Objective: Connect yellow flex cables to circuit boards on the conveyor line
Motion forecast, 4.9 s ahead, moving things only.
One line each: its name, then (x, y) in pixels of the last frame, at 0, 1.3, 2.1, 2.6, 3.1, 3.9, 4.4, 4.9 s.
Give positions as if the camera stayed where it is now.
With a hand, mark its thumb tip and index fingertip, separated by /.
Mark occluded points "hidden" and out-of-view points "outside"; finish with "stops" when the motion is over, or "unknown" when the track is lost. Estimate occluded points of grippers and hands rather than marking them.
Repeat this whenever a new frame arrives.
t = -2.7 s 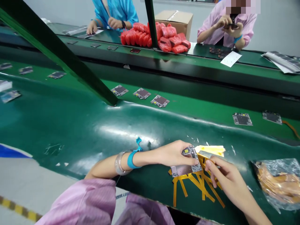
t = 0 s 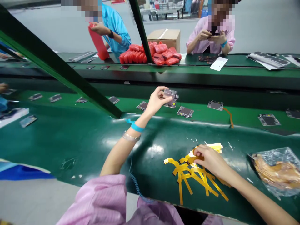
small circuit board: (170, 97) (189, 151) (189, 150) (183, 148) (184, 155) (183, 155) (183, 155) (183, 157)
yellow flex cable: (196, 157) (205, 151) (204, 155) (206, 154) (200, 156) stops
left hand: (172, 99)/(170, 93) (193, 161)/(180, 158) (194, 156)/(200, 150) (194, 146)/(192, 149) (195, 159)/(189, 162) (194, 161)/(189, 163) (195, 164)/(191, 164) (196, 163)/(187, 161)
right hand: (196, 160)/(196, 160) (201, 151)/(203, 152) (203, 156)/(201, 155) (205, 153)/(205, 159) (198, 158)/(199, 165) (196, 157)/(198, 165) (195, 160)/(196, 167) (198, 158)/(197, 166)

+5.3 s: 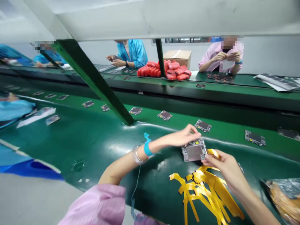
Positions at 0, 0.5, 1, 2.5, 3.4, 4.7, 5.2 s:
small circuit board: (194, 151) (211, 131) (243, 123) (267, 132) stops
small circuit board: (203, 126) (209, 126) (213, 126) (202, 172) (197, 174) (196, 173) (160, 112)
yellow flex cable: (213, 153) (228, 139) (261, 135) (282, 139) stops
yellow flex cable: hidden hidden hidden (218, 179) (215, 190) (212, 187) (173, 107)
left hand: (196, 133)/(196, 130) (170, 124)/(180, 113) (220, 118)/(218, 117) (207, 183)/(197, 180) (205, 180)/(201, 181) (203, 182)/(201, 181) (163, 107)/(161, 105)
right hand: (204, 154)/(204, 154) (223, 138)/(222, 137) (254, 128)/(255, 131) (212, 177)/(212, 181) (209, 183)/(208, 191) (212, 178)/(206, 185) (206, 173)/(204, 174)

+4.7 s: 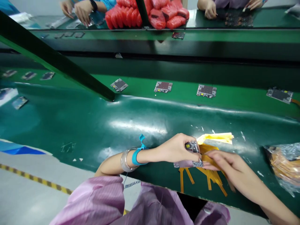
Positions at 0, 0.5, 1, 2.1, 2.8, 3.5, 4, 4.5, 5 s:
small circuit board: (191, 154) (143, 79) (152, 80) (211, 91) stops
small circuit board: (163, 87) (163, 87) (163, 87) (228, 145) (217, 156) (198, 155) (193, 155) (192, 154) (191, 151)
yellow flex cable: (210, 159) (162, 68) (260, 98) stops
yellow flex cable: hidden (200, 144) (201, 142) (232, 141) (224, 148) (216, 159) (215, 162) (214, 160) (214, 157)
left hand: (200, 159)/(197, 157) (147, 71)/(144, 68) (166, 77)/(167, 70) (212, 152)/(199, 138) (212, 162)/(201, 142) (207, 163)/(204, 159) (206, 166)/(199, 164) (204, 163)/(199, 161) (203, 159)/(200, 157)
right hand: (210, 155)/(203, 160) (204, 146)/(201, 147) (202, 143)/(203, 147) (221, 139)/(219, 141) (214, 145)/(213, 144) (210, 157)/(215, 164) (207, 161)/(213, 166) (204, 157)/(208, 164) (203, 157)/(206, 162)

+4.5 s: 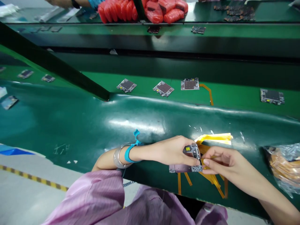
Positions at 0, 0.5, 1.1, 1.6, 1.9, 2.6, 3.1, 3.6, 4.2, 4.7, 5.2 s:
small circuit board: (188, 159) (187, 157) (189, 164) (187, 161) (185, 158) (181, 160) (212, 153) (203, 84) (204, 79) stops
small circuit board: (127, 86) (127, 86) (127, 86) (127, 86) (127, 86) (127, 86) (127, 86) (139, 51) (166, 126) (189, 149) (195, 154)
yellow flex cable: (212, 164) (212, 161) (211, 171) (208, 168) (205, 164) (207, 154) (243, 160) (236, 106) (224, 93) stops
yellow flex cable: hidden hidden hidden hidden hidden hidden hidden hidden (197, 148) (205, 147) (217, 153)
left hand: (201, 166)/(196, 163) (201, 163)/(198, 159) (201, 173)/(198, 170) (202, 170)/(196, 168) (200, 167)/(194, 165) (195, 141)/(192, 147) (166, 95)/(176, 84) (151, 66)/(147, 65) (173, 125)/(171, 114) (200, 141)/(190, 132) (205, 156)/(197, 150)
right hand: (202, 161)/(206, 167) (201, 160)/(203, 165) (202, 173)/(207, 179) (200, 169)/(202, 179) (197, 165)/(198, 174) (207, 149)/(198, 147) (219, 147)/(215, 146) (207, 90)/(204, 93) (197, 148)/(195, 148) (206, 144)/(204, 147) (208, 152)/(208, 150)

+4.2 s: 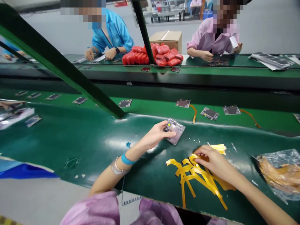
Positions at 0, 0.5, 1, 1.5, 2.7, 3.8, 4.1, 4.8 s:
small circuit board: (174, 131) (189, 146) (194, 154) (195, 150) (187, 152) (189, 152) (188, 150) (187, 150)
yellow flex cable: (197, 157) (201, 150) (207, 141) (204, 142) (198, 145) (199, 145) (198, 146) (198, 149)
left hand: (176, 134)/(175, 127) (197, 144)/(190, 140) (202, 158)/(196, 154) (201, 157)/(196, 154) (200, 157)/(196, 156) (199, 164)/(197, 164) (199, 165)/(196, 164) (197, 169)/(195, 169)
right hand: (197, 157)/(195, 157) (203, 151)/(202, 154) (204, 156)/(205, 155) (204, 154)/(206, 157) (209, 160)/(214, 172) (202, 164)/(201, 173) (201, 165)/(200, 174) (197, 167)/(199, 178)

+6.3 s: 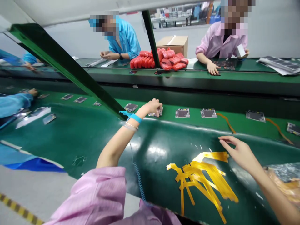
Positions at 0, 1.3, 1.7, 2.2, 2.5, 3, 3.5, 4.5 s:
small circuit board: (156, 111) (190, 153) (193, 169) (187, 171) (182, 174) (183, 175) (183, 178) (189, 135)
yellow flex cable: hidden (203, 167) (216, 169) (214, 178) (209, 174) (209, 182) (207, 185) (211, 141)
left hand: (160, 115)/(161, 108) (196, 158)/(194, 146) (199, 177)/(194, 165) (201, 178)/(197, 162) (200, 173)/(196, 171) (198, 178)/(194, 176) (199, 184)/(194, 180) (183, 121)/(182, 121)
right hand: (220, 143)/(218, 142) (202, 162)/(201, 165) (208, 164)/(210, 165) (209, 173)/(210, 165) (207, 173)/(207, 181) (201, 179)/(202, 187) (199, 183)/(201, 193) (197, 136)/(198, 138)

